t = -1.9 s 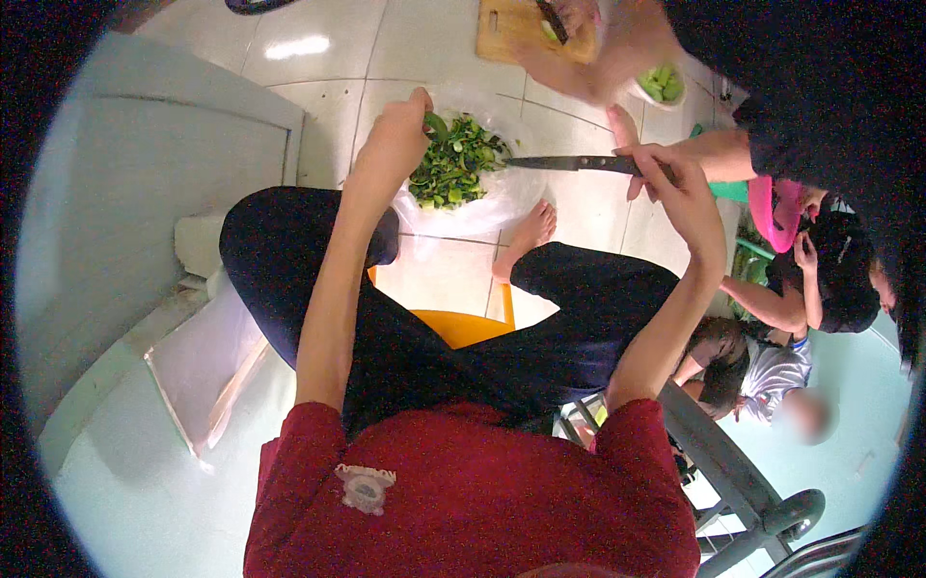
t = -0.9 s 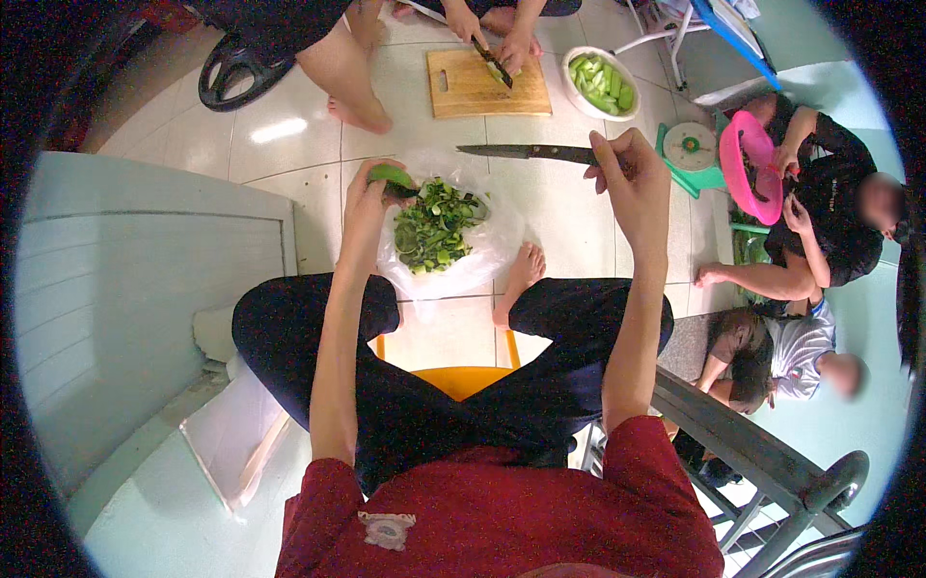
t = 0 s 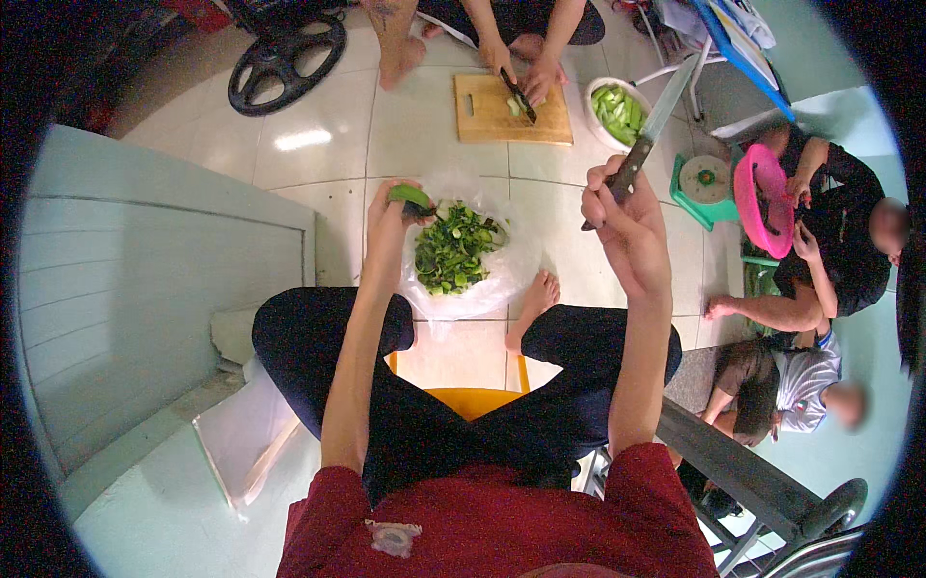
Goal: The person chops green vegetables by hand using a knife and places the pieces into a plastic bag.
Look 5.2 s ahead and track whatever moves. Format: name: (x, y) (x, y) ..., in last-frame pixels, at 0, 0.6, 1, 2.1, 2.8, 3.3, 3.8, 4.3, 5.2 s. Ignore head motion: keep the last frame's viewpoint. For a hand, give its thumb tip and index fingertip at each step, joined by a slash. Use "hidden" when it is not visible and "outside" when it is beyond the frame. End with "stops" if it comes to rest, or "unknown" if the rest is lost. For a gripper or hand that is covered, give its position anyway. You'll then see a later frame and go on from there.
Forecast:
kitchen knife with dark handle: (642, 144) (631, 187) (573, 167) (476, 198) (462, 177) (465, 177) (458, 185) (466, 201) (527, 212)
strip of green vegetable peel: (411, 198) (419, 200) (404, 186) (424, 165) (440, 191) (451, 182) (459, 188) (465, 192) (437, 193)
left hand: (401, 196)/(417, 185) (414, 189)/(427, 190) (414, 188)/(438, 215) (430, 185)/(426, 192) (443, 196)/(435, 189) (446, 197)/(443, 188) (446, 202)/(443, 193) (443, 204)/(443, 195) (444, 196)/(441, 191)
right hand: (606, 186)/(606, 168) (554, 200)/(593, 223) (526, 206)/(568, 229) (486, 220)/(506, 225) (482, 215)/(491, 219) (484, 213)/(494, 213) (475, 221)/(486, 216) (479, 237)/(493, 233) (533, 241)/(548, 242)

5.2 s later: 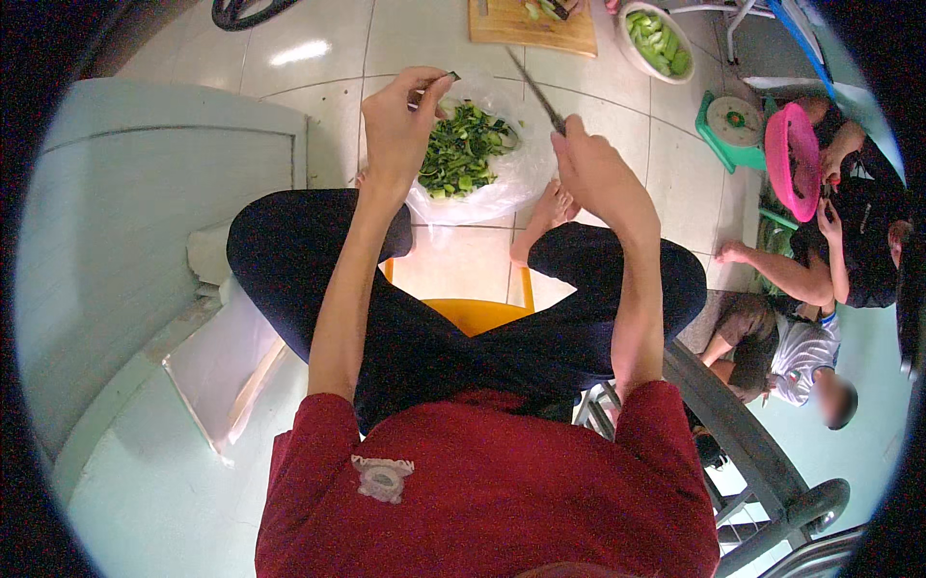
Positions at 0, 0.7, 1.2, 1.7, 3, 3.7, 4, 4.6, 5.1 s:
kitchen knife with dark handle: (547, 108) (499, 94) (491, 93) (484, 99) (485, 84) (495, 117) (507, 129) (519, 123) (499, 100)
strip of green vegetable peel: (441, 81) (467, 104) (460, 88) (465, 88) (468, 89) (461, 84) (460, 85) (445, 75) (467, 90)
left hand: (450, 84)/(446, 79) (472, 106)/(466, 118) (457, 91)/(450, 96) (463, 96)/(456, 95) (467, 96)/(467, 87) (456, 91)/(451, 85) (456, 93)/(450, 85) (448, 84)/(442, 77) (466, 96)/(464, 85)
right hand: (552, 142)/(569, 145) (506, 134)/(525, 131) (504, 136)/(520, 121) (498, 143)/(514, 132) (491, 124)/(510, 123) (511, 154)/(528, 148) (526, 167)/(543, 162) (543, 156)/(559, 153) (514, 132)/(534, 134)

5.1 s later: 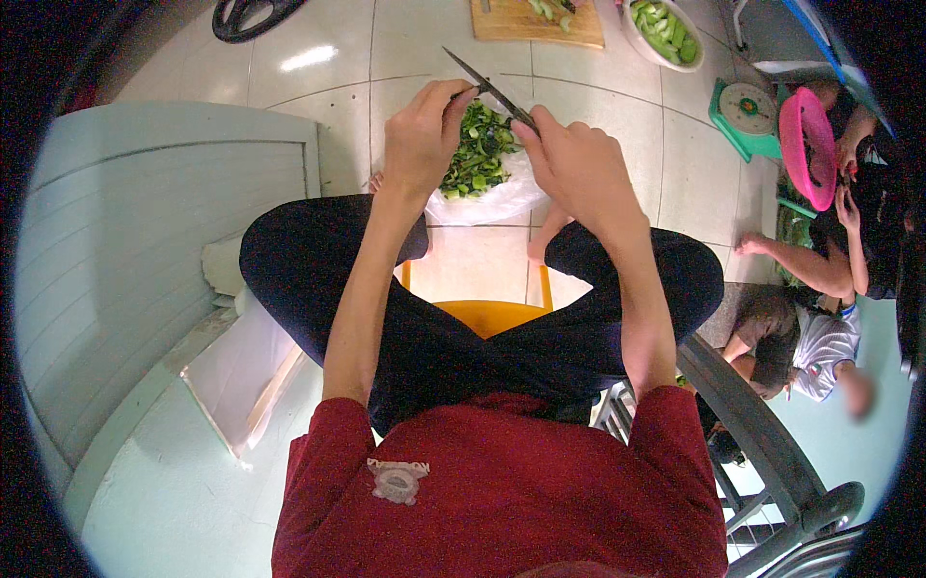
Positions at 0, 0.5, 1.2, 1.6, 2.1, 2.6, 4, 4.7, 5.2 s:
kitchen knife with dark handle: (503, 100) (495, 99) (514, 121) (516, 108) (505, 117) (502, 89) (518, 76) (510, 65) (484, 88)
strip of green vegetable peel: (470, 91) (472, 92) (470, 95) (474, 89) (451, 82) (448, 75) (492, 108) (465, 79) (435, 96)
left hand: (470, 97)/(467, 86) (472, 98)/(468, 89) (473, 102)/(466, 94) (476, 98)/(470, 93) (454, 91)/(451, 91) (453, 88)/(447, 89) (493, 118)/(494, 107) (467, 88)/(465, 87) (430, 78)/(445, 89)
right hand: (520, 132)/(542, 132) (505, 134)/(528, 138) (537, 155)/(554, 159) (536, 140)/(555, 143) (525, 153)/(546, 147) (525, 119)/(543, 118) (529, 105)/(543, 97) (522, 94)/(538, 92) (506, 108)/(522, 105)

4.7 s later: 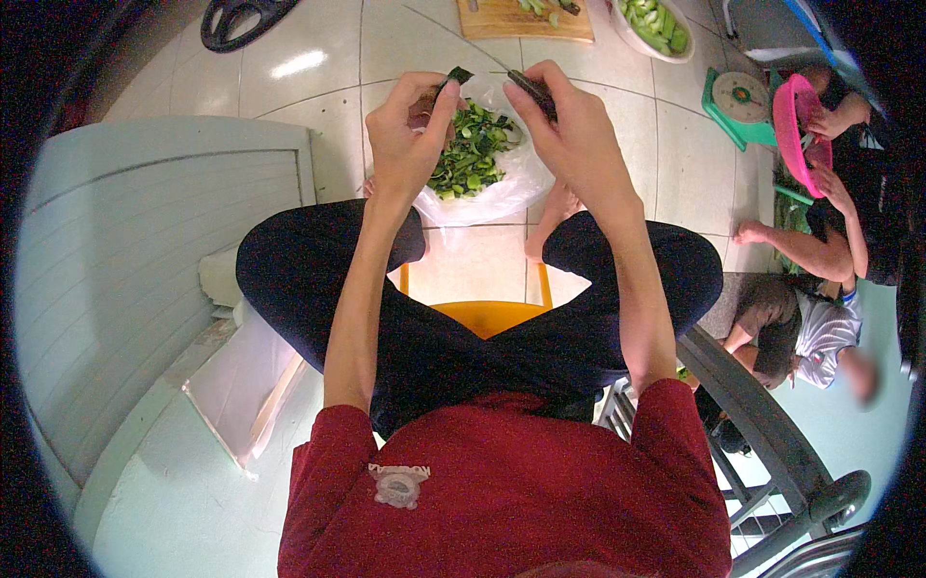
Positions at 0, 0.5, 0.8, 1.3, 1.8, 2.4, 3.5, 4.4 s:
kitchen knife with dark handle: (498, 64) (473, 88) (477, 82) (475, 86) (475, 79) (473, 86) (470, 81) (486, 104)
strip of green vegetable peel: (453, 79) (423, 98) (420, 98) (420, 102) (440, 80) (437, 79) (451, 85) (440, 81)
left hand: (455, 88)/(454, 88) (418, 80)/(433, 91) (417, 80)/(433, 91) (415, 82)/(423, 97) (446, 86)/(437, 83) (440, 88)/(433, 84) (455, 96)/(447, 95) (440, 88)/(431, 86)
right hand: (511, 93)/(528, 90) (495, 108)/(512, 104) (502, 103)/(517, 98) (503, 106)/(513, 102) (489, 106)/(502, 101) (499, 122)/(511, 115) (485, 124)/(498, 111) (508, 144)/(518, 132)

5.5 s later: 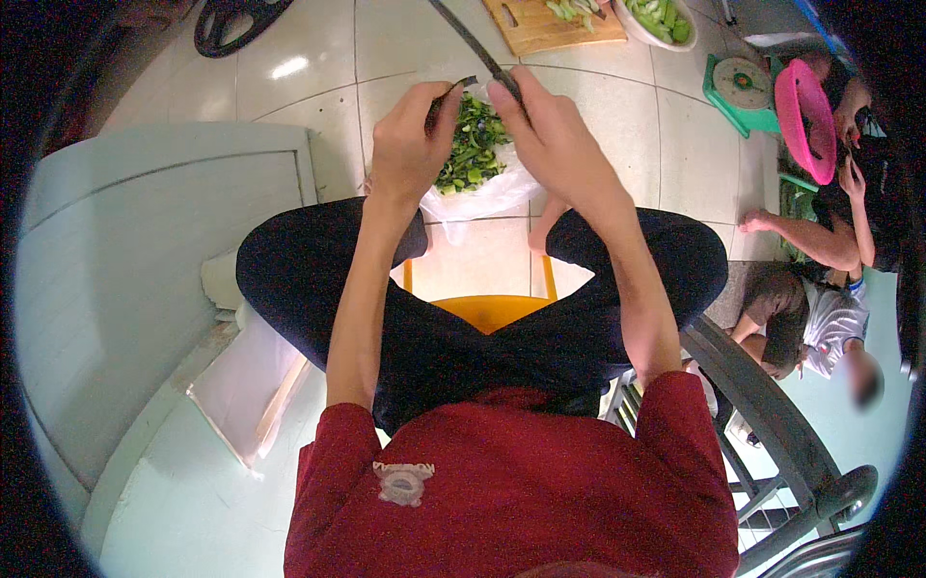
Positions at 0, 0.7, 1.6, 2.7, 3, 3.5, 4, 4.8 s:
kitchen knife with dark handle: (488, 62) (471, 83) (584, 39) (514, 68) (487, 71) (477, 78) (478, 104) (484, 73)
strip of green vegetable peel: (459, 84) (452, 82) (447, 77) (450, 86) (464, 86) (462, 82) (439, 78) (465, 88)
left hand: (460, 94)/(451, 88) (454, 94)/(444, 91) (448, 86)/(441, 82) (456, 88)/(448, 82) (463, 97)/(458, 90) (460, 98)/(456, 87) (439, 91)/(433, 88) (461, 99)/(454, 93)
right hand: (494, 92)/(512, 100) (482, 121)/(500, 120) (573, 74)/(579, 85) (521, 110)/(539, 119) (489, 108)/(509, 109) (485, 118)/(502, 115) (496, 140)/(512, 134) (489, 115)/(504, 120)

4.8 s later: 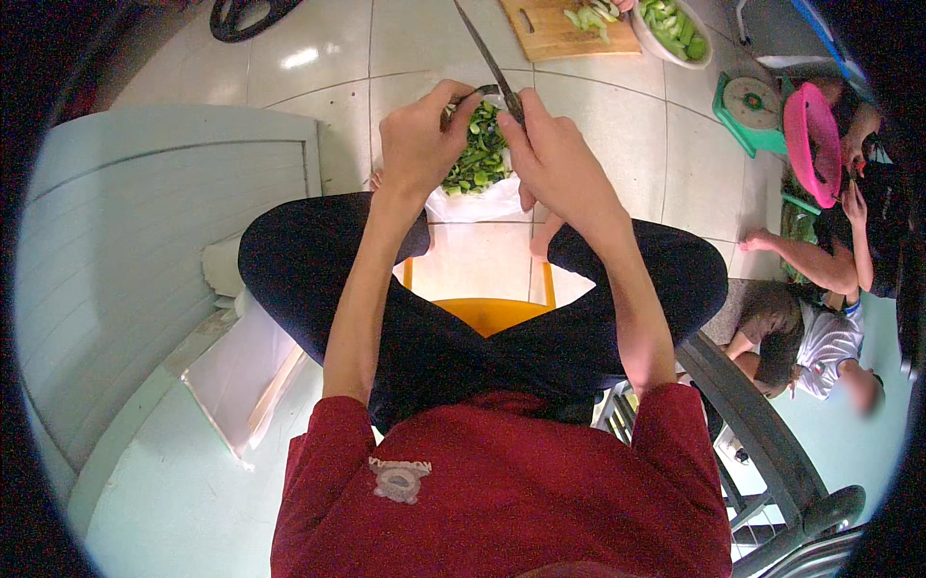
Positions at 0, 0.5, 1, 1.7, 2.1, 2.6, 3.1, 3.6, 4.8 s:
kitchen knife with dark handle: (499, 78) (490, 82) (501, 122) (528, 77) (500, 77) (494, 120) (505, 80) (493, 103) (483, 104)
strip of green vegetable peel: (479, 91) (472, 85) (458, 86) (479, 94) (482, 96) (451, 81) (485, 97) (476, 92) (469, 107)
left hand: (473, 102)/(468, 95) (471, 95)/(468, 89) (457, 94)/(452, 89) (476, 100)/(468, 97) (479, 104)/(475, 98) (453, 88)/(449, 88) (482, 107)/(479, 95) (470, 103)/(468, 94) (480, 111)/(474, 103)
right hand: (501, 119)/(515, 126) (495, 121)/(510, 129) (522, 158)/(536, 158) (527, 112)/(541, 121) (497, 112)/(515, 122) (502, 149)/(520, 155) (506, 121)/(521, 128) (510, 147)/(526, 138) (493, 147)/(511, 139)

